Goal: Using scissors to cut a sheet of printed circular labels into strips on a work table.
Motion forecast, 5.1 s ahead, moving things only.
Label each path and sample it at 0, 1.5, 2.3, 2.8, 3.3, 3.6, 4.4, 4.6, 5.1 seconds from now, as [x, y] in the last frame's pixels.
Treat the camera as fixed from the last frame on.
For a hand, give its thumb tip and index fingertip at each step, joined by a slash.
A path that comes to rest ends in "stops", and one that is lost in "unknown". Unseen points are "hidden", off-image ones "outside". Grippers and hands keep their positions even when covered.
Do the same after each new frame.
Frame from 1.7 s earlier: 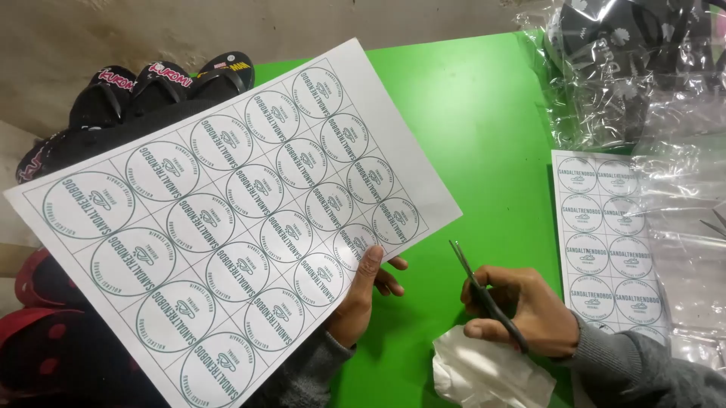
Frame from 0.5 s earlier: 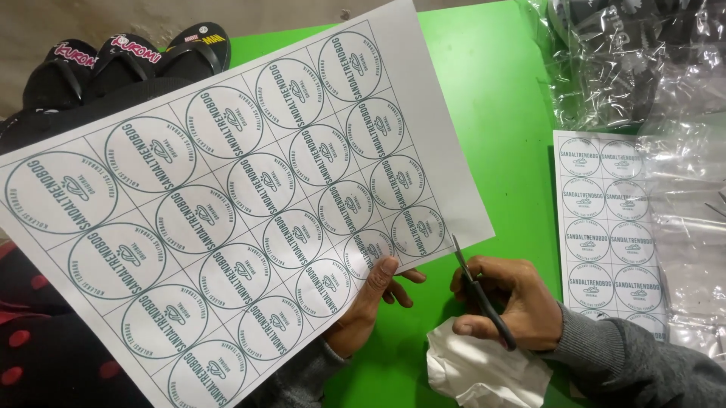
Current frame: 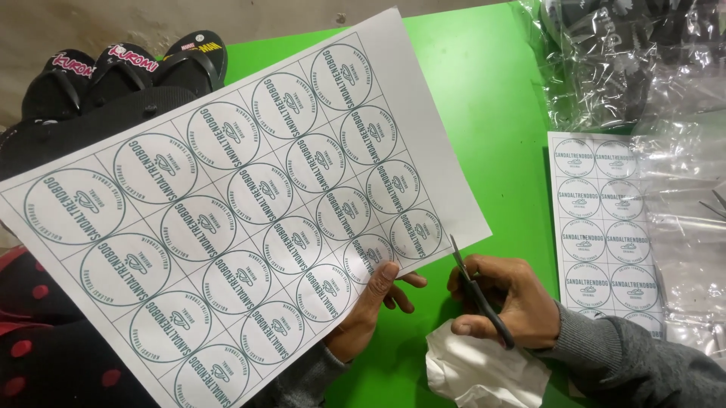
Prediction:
black-handled scissors: [480, 292] [485, 290] [482, 286] [477, 281] [476, 279] [463, 270] stops
left hand: [393, 262]/[414, 284] [397, 261]/[423, 286] [392, 259]/[417, 285] [396, 268]/[409, 292] [397, 275]/[418, 281] [388, 267]/[402, 289] [395, 275]/[408, 296] stops
right hand: [456, 331]/[454, 298] [459, 326]/[463, 299] [454, 323]/[464, 297] [454, 322]/[456, 290] [451, 317]/[458, 289] [439, 310]/[448, 280] stops

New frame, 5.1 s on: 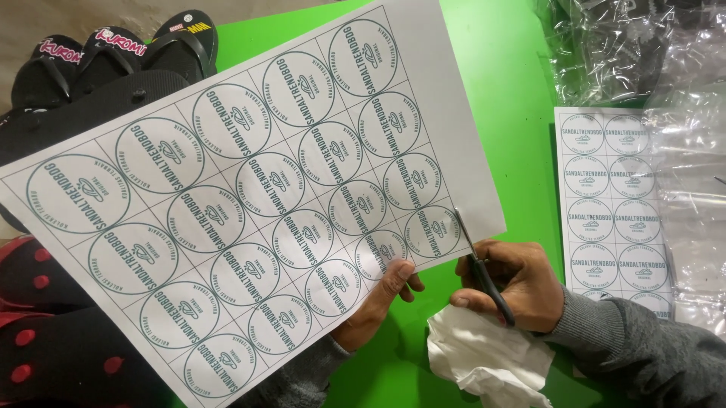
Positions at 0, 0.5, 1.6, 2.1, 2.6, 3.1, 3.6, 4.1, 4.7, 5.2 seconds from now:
sheet of printed circular labels: [267, 209] [272, 209] [263, 209] [283, 211] [284, 209] [284, 209] [284, 211] [298, 217] [292, 220] [295, 223]
left hand: [407, 268]/[416, 291] [410, 273]/[422, 295] [400, 261]/[413, 281] [413, 272]/[422, 300] [414, 276]/[424, 299] [415, 276]/[424, 300] [413, 273]/[426, 294] [423, 285]/[432, 316] stops

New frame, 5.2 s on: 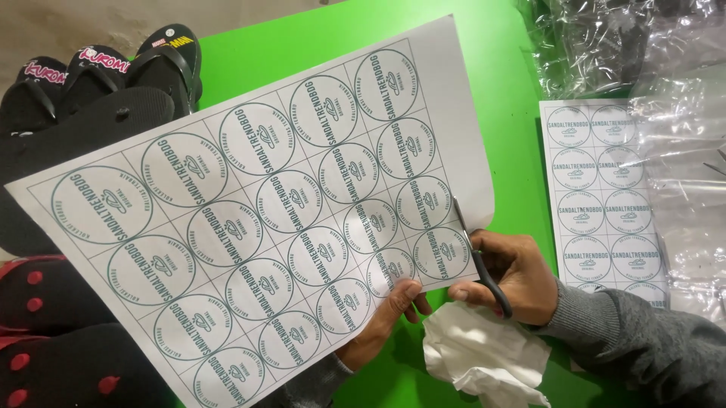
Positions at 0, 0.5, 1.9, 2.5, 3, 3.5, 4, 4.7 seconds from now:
sheet of printed circular labels: [286, 229] [292, 231] [302, 235] [302, 232] [307, 231] stops
left hand: [414, 286]/[425, 312] [416, 294]/[427, 320] [424, 299]/[430, 329] [425, 298]/[430, 330] [427, 301]/[430, 332] stops
right hand: [452, 294]/[457, 270] [453, 296]/[460, 267] [457, 290]/[455, 260] [453, 286]/[494, 275] [455, 283]/[481, 273] [460, 281]/[485, 269] [460, 279]/[478, 268] [458, 276]/[489, 271]

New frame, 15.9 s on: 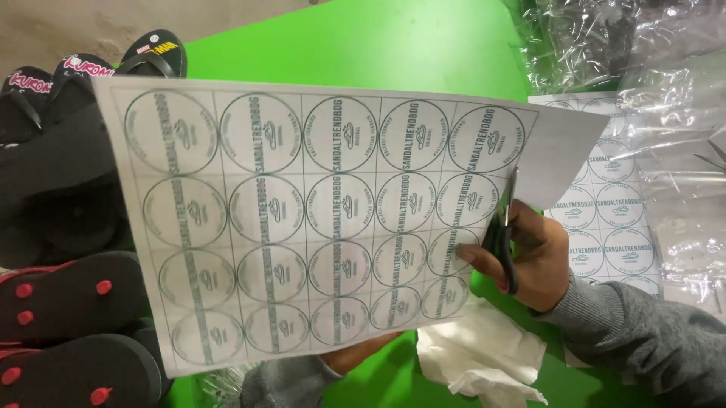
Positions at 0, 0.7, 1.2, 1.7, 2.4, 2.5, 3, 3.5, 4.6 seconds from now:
sheet of printed circular labels: [338, 227] [370, 200] [370, 186] [357, 211] [364, 241] [363, 243] [362, 242] [359, 241] [367, 244]
black-handled scissors: [503, 229] [510, 204] [502, 184] [494, 184] [496, 191] [496, 191] [495, 188] [496, 189] [502, 188]
left hand: [364, 310]/[409, 312] [249, 224]/[278, 210] [278, 206]/[277, 215] [258, 239]/[273, 252] [263, 261]/[260, 240] [261, 262]/[259, 242] [260, 262]/[257, 242] [259, 260]/[264, 251] [263, 270]/[262, 259]
right hand: [464, 250]/[486, 236] [467, 221]/[488, 209] [466, 207]/[488, 197] [467, 214]/[479, 199] [470, 219]/[483, 207] [470, 219]/[482, 207] [471, 217]/[487, 211] [473, 218]/[477, 204] [476, 213]/[480, 202]

